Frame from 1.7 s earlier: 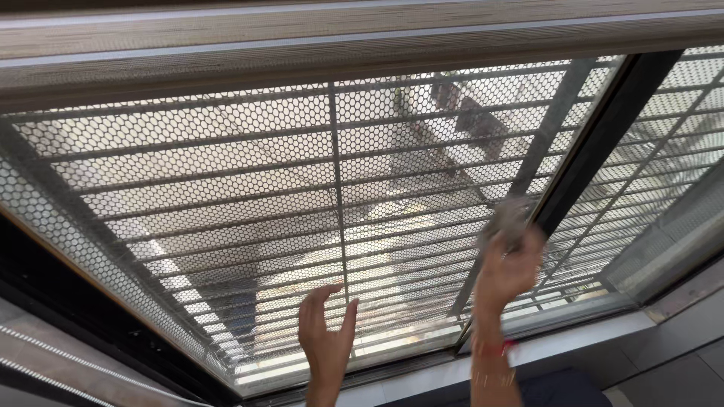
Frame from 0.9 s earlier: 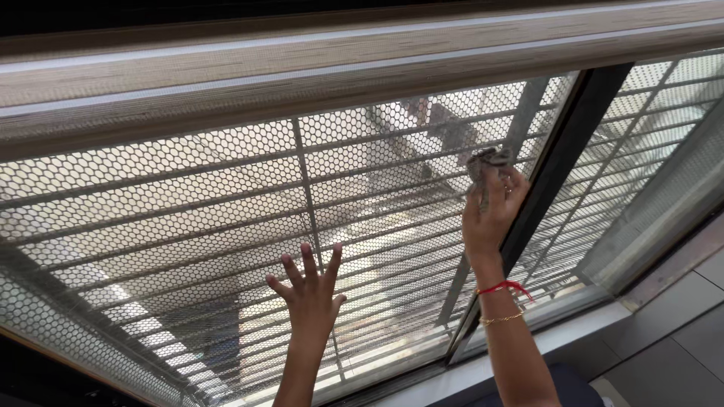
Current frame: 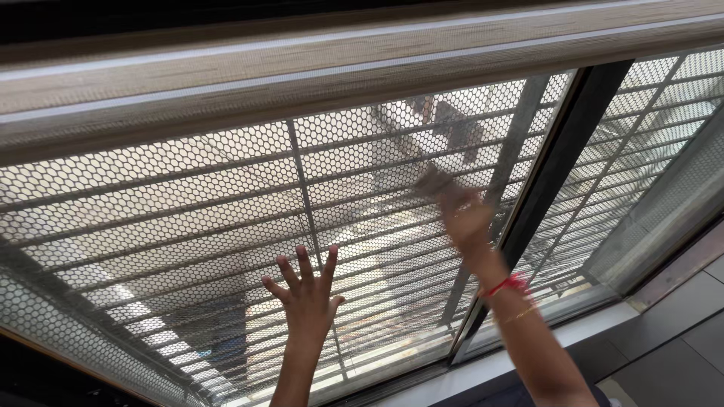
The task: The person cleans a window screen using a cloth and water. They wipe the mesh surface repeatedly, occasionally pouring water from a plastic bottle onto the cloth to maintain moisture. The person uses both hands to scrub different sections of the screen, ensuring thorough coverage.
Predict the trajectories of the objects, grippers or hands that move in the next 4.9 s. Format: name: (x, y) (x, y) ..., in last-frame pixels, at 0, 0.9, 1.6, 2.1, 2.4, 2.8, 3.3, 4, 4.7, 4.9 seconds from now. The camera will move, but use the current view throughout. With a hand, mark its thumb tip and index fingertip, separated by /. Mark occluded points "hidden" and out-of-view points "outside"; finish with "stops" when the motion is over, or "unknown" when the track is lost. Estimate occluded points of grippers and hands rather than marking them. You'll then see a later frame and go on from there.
gray cleaning cloth: (438, 185) (439, 215) (458, 206) (453, 234) (507, 156) (503, 177) (491, 194) (439, 222) (429, 228) (384, 242)
left hand: (345, 296)/(332, 251) (342, 294)/(328, 249) (343, 295)/(328, 251) (343, 296)/(327, 250) (345, 297)/(327, 252) (345, 300)/(324, 255) (346, 301)/(325, 253) (345, 300)/(334, 256) (323, 300)/(275, 264) (323, 300)/(279, 261)
right hand: (433, 200)/(443, 192) (436, 218)/(440, 197) (462, 206)/(457, 193) (457, 238)/(455, 231) (506, 178)/(495, 161) (497, 183)/(494, 173) (488, 200)/(486, 193) (442, 243)/(447, 227) (431, 240)/(441, 227) (378, 256)/(376, 250)

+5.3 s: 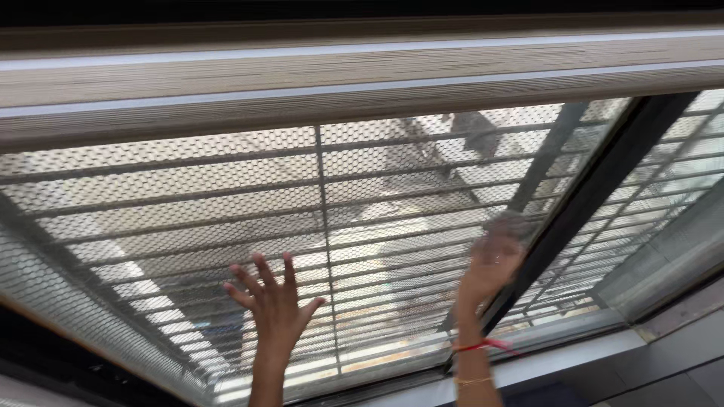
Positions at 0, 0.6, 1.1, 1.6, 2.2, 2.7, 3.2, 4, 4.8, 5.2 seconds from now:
gray cleaning cloth: (502, 230) (518, 219) (406, 240) (338, 265) (457, 210) (426, 186) (367, 237) (348, 210) (379, 279) (438, 187)
right hand: (479, 238)/(506, 233) (498, 232)/(511, 220) (414, 254)/(420, 247) (360, 270)/(358, 258) (453, 227)/(461, 218) (421, 212)/(427, 203) (373, 242)/(373, 236) (354, 226)/(347, 218) (381, 279)/(380, 274) (435, 209)/(436, 206)

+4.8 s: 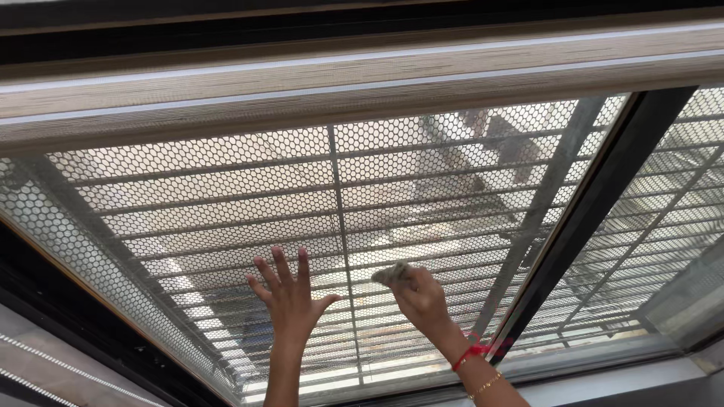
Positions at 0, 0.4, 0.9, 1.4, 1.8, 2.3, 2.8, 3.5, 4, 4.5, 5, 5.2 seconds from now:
gray cleaning cloth: (393, 275) (448, 186) (439, 228) (438, 273) (489, 187) (432, 321) (423, 334) (241, 312) (176, 269) (154, 276) (140, 294) (100, 302)
left hand: (340, 300)/(298, 254) (338, 299)/(295, 254) (362, 298)/(335, 259) (378, 301)/(353, 255) (377, 301)/(352, 256) (391, 296)/(361, 252) (422, 332)/(411, 324) (263, 315)/(241, 317) (204, 281)/(194, 274) (182, 290)/(159, 282) (162, 302)/(146, 290) (135, 310)/(106, 296)
right hand: (394, 275)/(393, 270) (445, 207)/(446, 205) (438, 232)/(433, 234) (438, 274)/(437, 269) (487, 200)/(489, 192) (432, 328)/(427, 316) (432, 333)/(424, 318) (404, 328)/(399, 319) (350, 344)/(349, 331) (317, 350)/(319, 331) (314, 349)/(325, 317) (316, 351)/(331, 313)

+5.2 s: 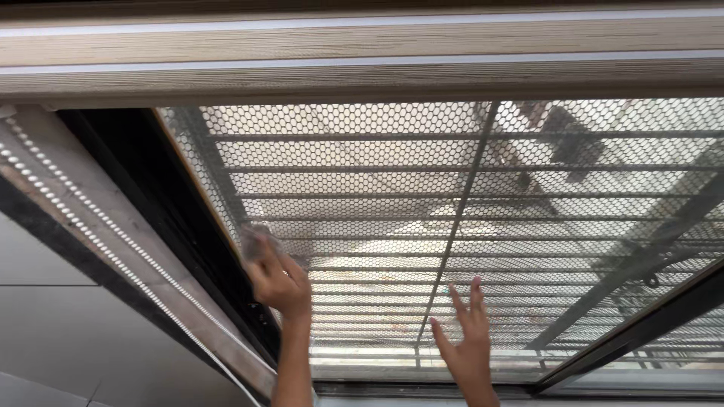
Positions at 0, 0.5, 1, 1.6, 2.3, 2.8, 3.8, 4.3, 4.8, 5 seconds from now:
gray cleaning cloth: (256, 242) (226, 218) (423, 242) (405, 245) (400, 244) (298, 242) (386, 242) (342, 239) (253, 237) (338, 233)
left hand: (280, 254)/(263, 237) (252, 229)/(232, 220) (409, 255)/(410, 247) (396, 255)/(390, 250) (397, 253)/(395, 248) (319, 244)/(305, 238) (396, 249)/(394, 241) (360, 245)/(355, 238) (282, 244)/(278, 239) (355, 240)/(349, 233)
right hand: (434, 321)/(452, 287) (435, 325)/(447, 286) (440, 323)/(451, 284) (440, 324)/(468, 281) (443, 326)/(470, 283) (448, 328)/(470, 282) (447, 325)/(467, 281) (446, 327)/(464, 281) stops

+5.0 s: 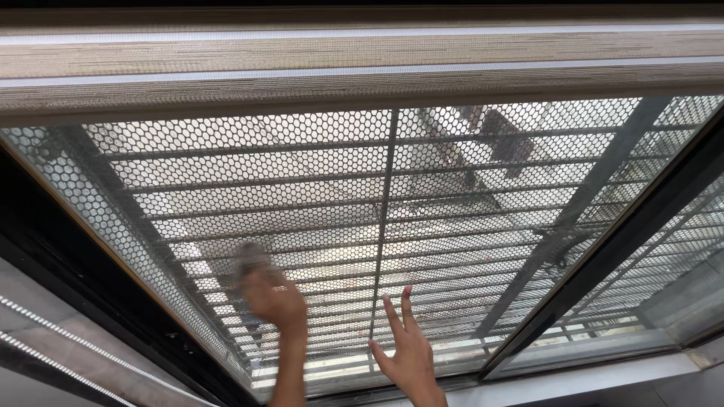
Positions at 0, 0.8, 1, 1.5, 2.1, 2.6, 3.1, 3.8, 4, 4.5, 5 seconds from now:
gray cleaning cloth: (251, 261) (188, 275) (312, 263) (175, 279) (433, 245) (195, 269) (417, 265) (433, 324) (417, 331) (559, 232) (546, 210)
left hand: (272, 266)/(264, 259) (216, 283)/(204, 273) (327, 270)/(320, 262) (203, 281)/(190, 274) (439, 259)/(444, 245) (221, 275)/(209, 266) (419, 281)/(420, 272) (422, 323)/(419, 315) (410, 327)/(409, 320) (377, 338)/(372, 326) (378, 338)/(371, 324)
right hand: (372, 340)/(385, 290) (379, 339)/(389, 291) (378, 337)/(387, 292) (382, 338)/(388, 291) (389, 340)/(395, 316) (396, 335)/(398, 298) (443, 314)/(435, 298) (449, 328)/(447, 306) (427, 333)/(424, 315) (538, 238)/(559, 232) (534, 220)/(536, 214)

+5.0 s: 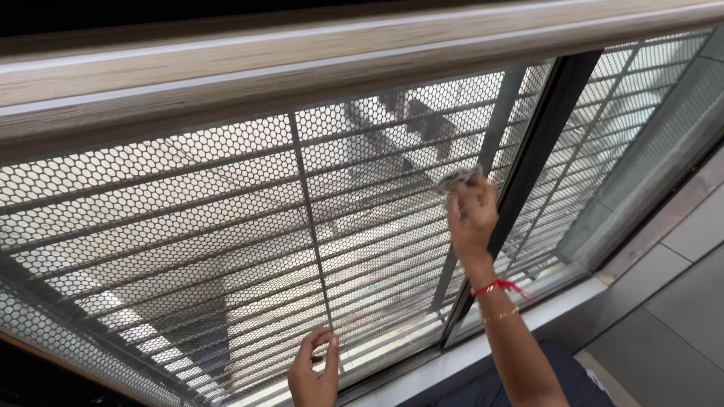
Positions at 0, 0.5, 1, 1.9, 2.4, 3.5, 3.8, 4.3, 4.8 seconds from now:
gray cleaning cloth: (460, 183) (455, 188) (433, 205) (422, 229) (423, 223) (467, 175) (428, 218) (444, 201) (452, 204)
left hand: (334, 340)/(326, 328) (361, 325)/(352, 315) (373, 302)/(357, 275) (357, 287)/(352, 257) (353, 286)/(351, 255) (344, 288)/(349, 254) (358, 290)/(355, 256) (348, 321)/(324, 289) (338, 288)/(313, 233)
right hand: (452, 194)/(453, 189) (445, 206)/(448, 196) (431, 207)/(432, 208) (425, 222)/(434, 208) (428, 218)/(428, 207) (455, 186)/(458, 173) (435, 220)/(431, 212) (439, 204)/(445, 192) (446, 212)/(451, 199)

